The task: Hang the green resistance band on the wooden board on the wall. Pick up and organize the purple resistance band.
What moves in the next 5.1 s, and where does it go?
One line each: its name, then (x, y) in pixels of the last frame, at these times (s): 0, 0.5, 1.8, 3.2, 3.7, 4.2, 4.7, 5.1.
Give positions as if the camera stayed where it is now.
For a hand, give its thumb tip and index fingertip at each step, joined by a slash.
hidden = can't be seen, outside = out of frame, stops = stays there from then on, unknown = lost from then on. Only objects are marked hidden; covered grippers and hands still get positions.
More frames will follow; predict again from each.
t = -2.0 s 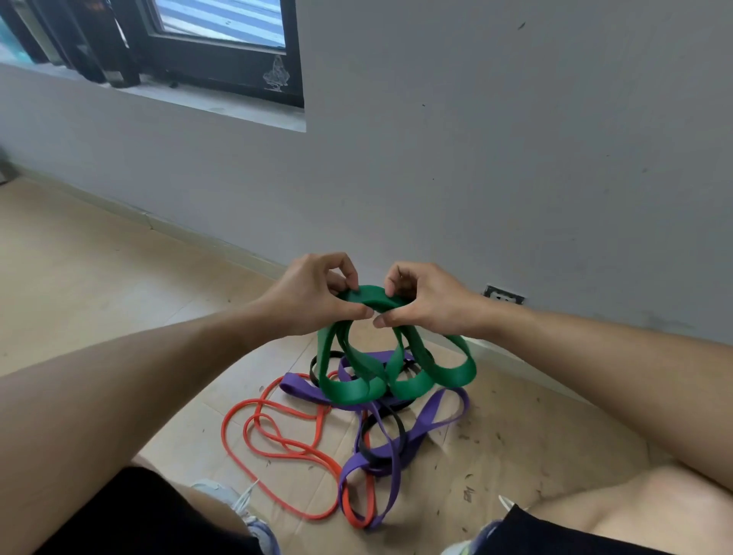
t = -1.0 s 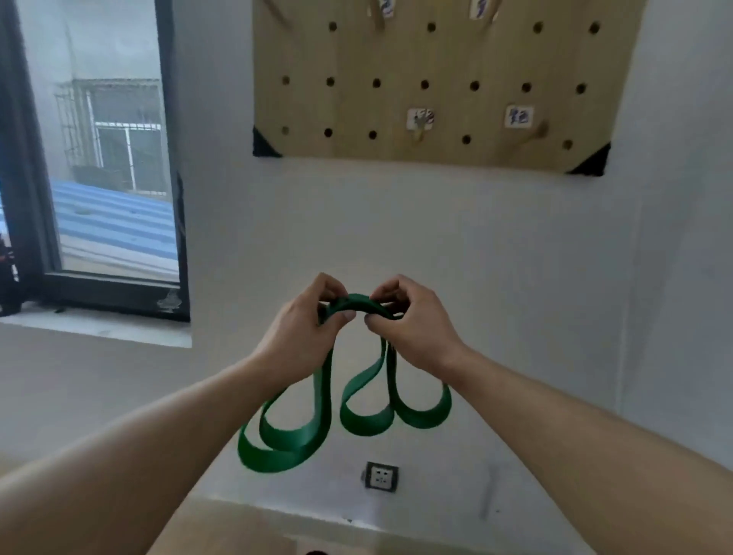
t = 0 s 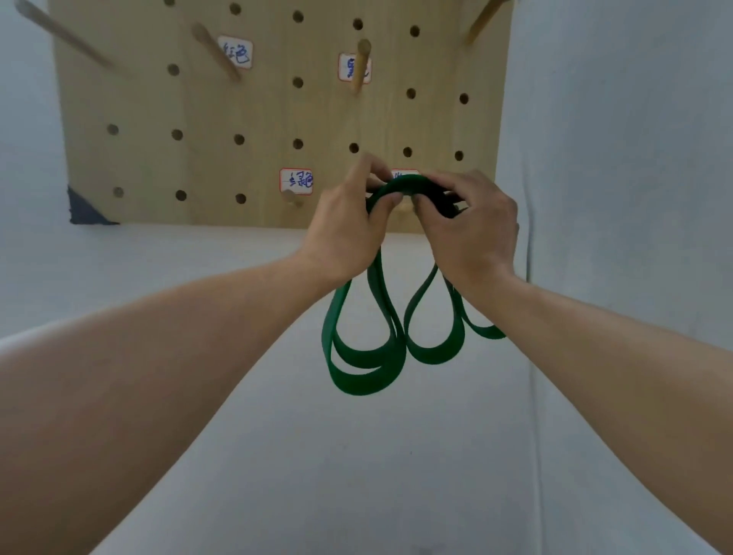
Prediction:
green resistance band: (399, 280) (292, 267) (298, 276) hidden hidden hidden hidden hidden
left hand: (393, 188)/(389, 179) (276, 166)/(272, 161) (273, 203)/(286, 187) outside outside outside outside outside
right hand: (418, 190)/(416, 167) (305, 165)/(311, 154) (309, 210)/(306, 186) outside outside outside outside outside

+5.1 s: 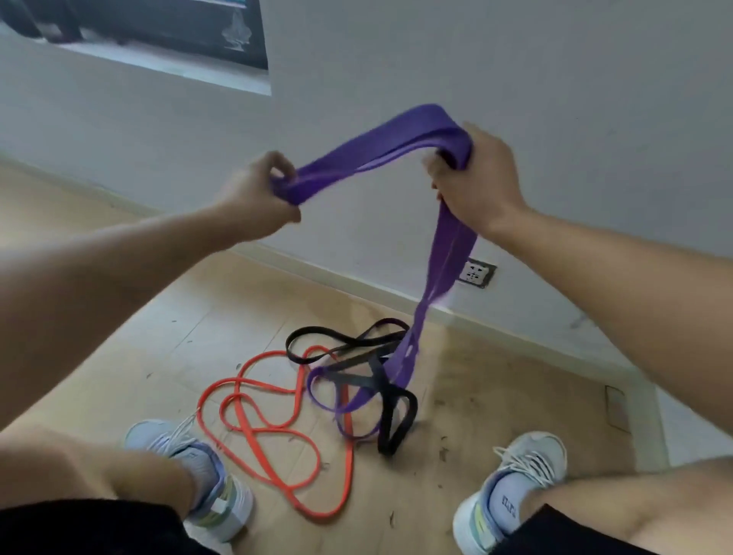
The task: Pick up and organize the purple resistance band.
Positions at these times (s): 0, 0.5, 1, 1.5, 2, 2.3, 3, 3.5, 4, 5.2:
purple resistance band: (429, 206) (383, 319) (362, 335) (338, 343) (331, 344) (345, 339) (343, 329) (342, 316) (352, 348) (335, 334)
left hand: (295, 224)/(294, 185) (379, 323)/(373, 266) (363, 320)/(355, 316) (346, 323)/(345, 325) (339, 308)/(337, 307) (332, 315)/(328, 296) (359, 270)/(349, 287) (314, 280)/(326, 276) (369, 331)/(344, 301) (338, 302)/(330, 290)
right hand: (433, 155)/(442, 167) (383, 277)/(381, 259) (378, 295)/(382, 278) (364, 304)/(372, 312) (372, 275)/(369, 271) (353, 338)/(338, 288) (345, 325)/(339, 298) (364, 311)/(350, 307) (357, 320)/(365, 317) (373, 324)/(383, 319)

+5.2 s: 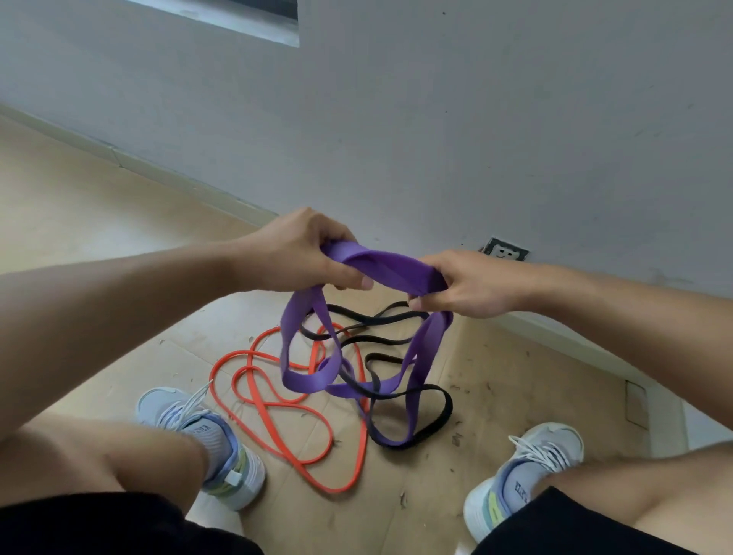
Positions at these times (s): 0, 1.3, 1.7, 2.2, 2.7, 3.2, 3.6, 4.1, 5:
purple resistance band: (369, 315) (365, 330) (365, 314) (376, 338) (384, 316) (377, 321) (377, 341) (376, 290) (374, 301)
left hand: (374, 281)/(364, 267) (375, 235)/(380, 253) (363, 231)/(366, 244) (418, 266)/(373, 271) (400, 291)/(361, 272) (391, 264)/(371, 259) (400, 311)/(372, 285) (417, 234)/(364, 251) (388, 241)/(336, 266)
right hand: (407, 306)/(417, 301) (380, 320)/(375, 293) (389, 297)/(402, 284) (408, 303)/(385, 290) (390, 313)/(393, 301) (388, 299)/(396, 291) (386, 319)/(397, 306) (421, 279)/(429, 273) (413, 294)/(413, 283)

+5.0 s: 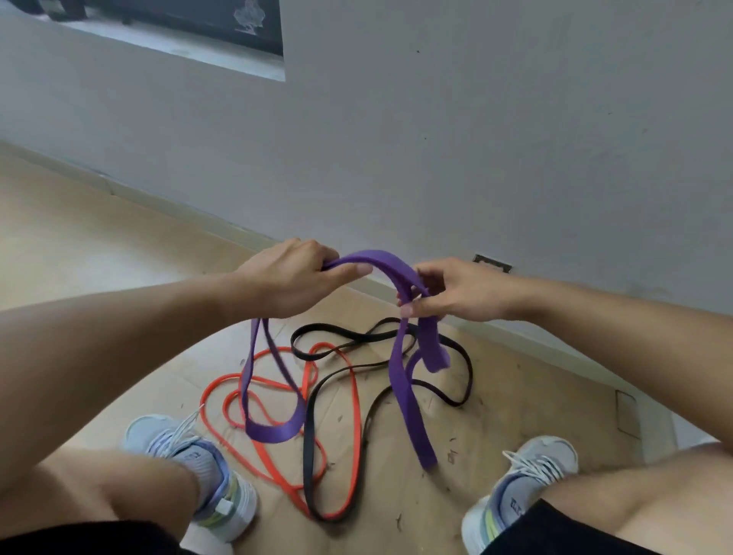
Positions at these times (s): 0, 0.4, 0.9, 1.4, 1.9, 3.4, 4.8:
purple resistance band: (361, 320) (363, 309) (367, 320) (362, 305) (331, 296) (346, 306) (375, 291)
left hand: (371, 262)/(323, 287) (370, 235)/(342, 257) (409, 279)/(374, 268) (404, 222)/(368, 229) (269, 170)/(265, 184) (376, 229)/(361, 233) (409, 186)/(361, 197)
right hand: (398, 312)/(398, 302) (395, 310)/(399, 291) (380, 284)/(388, 232) (400, 347)/(388, 335) (424, 378)/(425, 360) (377, 328)/(371, 264) (348, 321)/(349, 295)

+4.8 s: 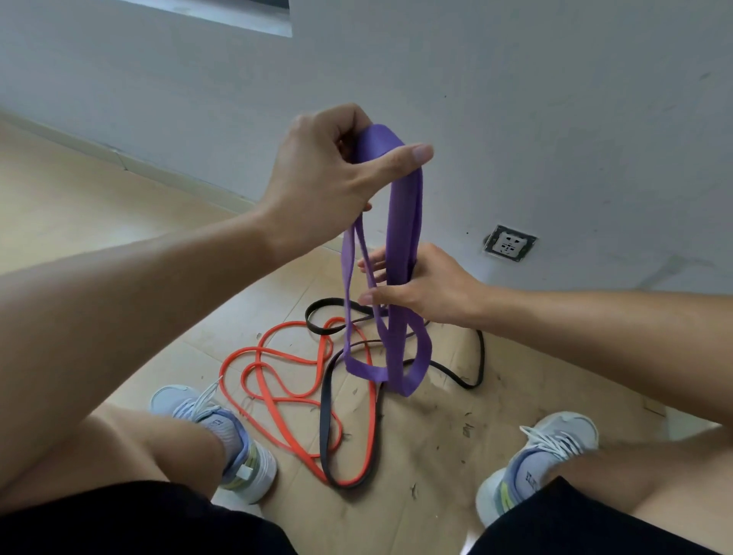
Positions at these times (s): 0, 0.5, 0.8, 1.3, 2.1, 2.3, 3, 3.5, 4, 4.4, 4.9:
purple resistance band: (389, 263) (378, 265) (373, 265) (395, 289) (365, 295) (367, 289) (375, 305) (379, 300) (368, 301) (363, 297) (377, 286)
left hand: (428, 143)/(374, 159) (411, 113)/(369, 150) (393, 96)/(360, 134) (315, 167)/(294, 177) (384, 275)/(384, 195) (355, 255)/(352, 232) (387, 306)/(363, 272) (374, 293)/(356, 263) (367, 287)/(348, 261) (374, 283)/(355, 255) (394, 263)/(377, 235)
right hand: (361, 294)/(363, 268) (338, 313)/(358, 280) (347, 294)/(348, 267) (388, 272)/(391, 236) (383, 320)/(380, 299) (389, 306)/(389, 289) (385, 297)/(381, 258) (387, 285)/(382, 253) (390, 280)/(384, 250) (394, 291)/(388, 261) (390, 275)/(387, 245)

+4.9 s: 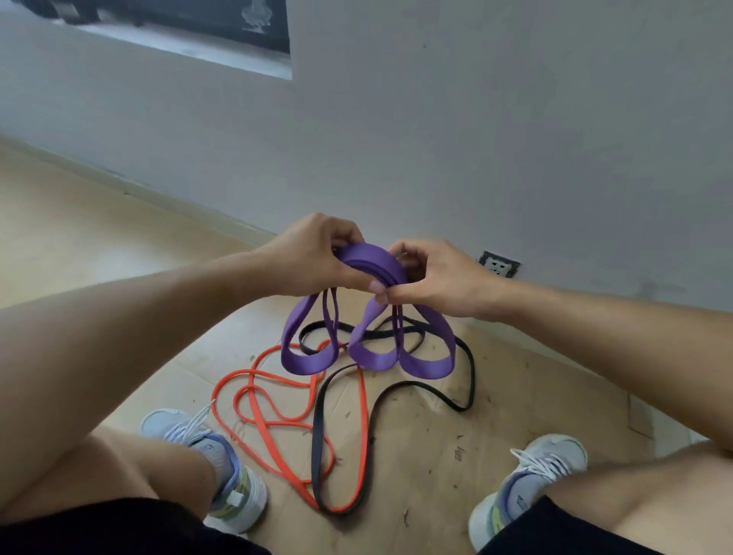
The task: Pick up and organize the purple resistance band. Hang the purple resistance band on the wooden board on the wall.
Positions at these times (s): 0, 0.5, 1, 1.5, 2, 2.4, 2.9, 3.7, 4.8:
purple resistance band: (369, 309) (435, 262) (542, 194) outside outside hidden hidden outside outside
left hand: (384, 288)/(368, 262) (428, 198)/(412, 183) (558, 85)/(546, 59) outside unknown
right hand: (380, 299)/(378, 271) (438, 217)/(452, 189) (575, 96)/(606, 61) outside unknown

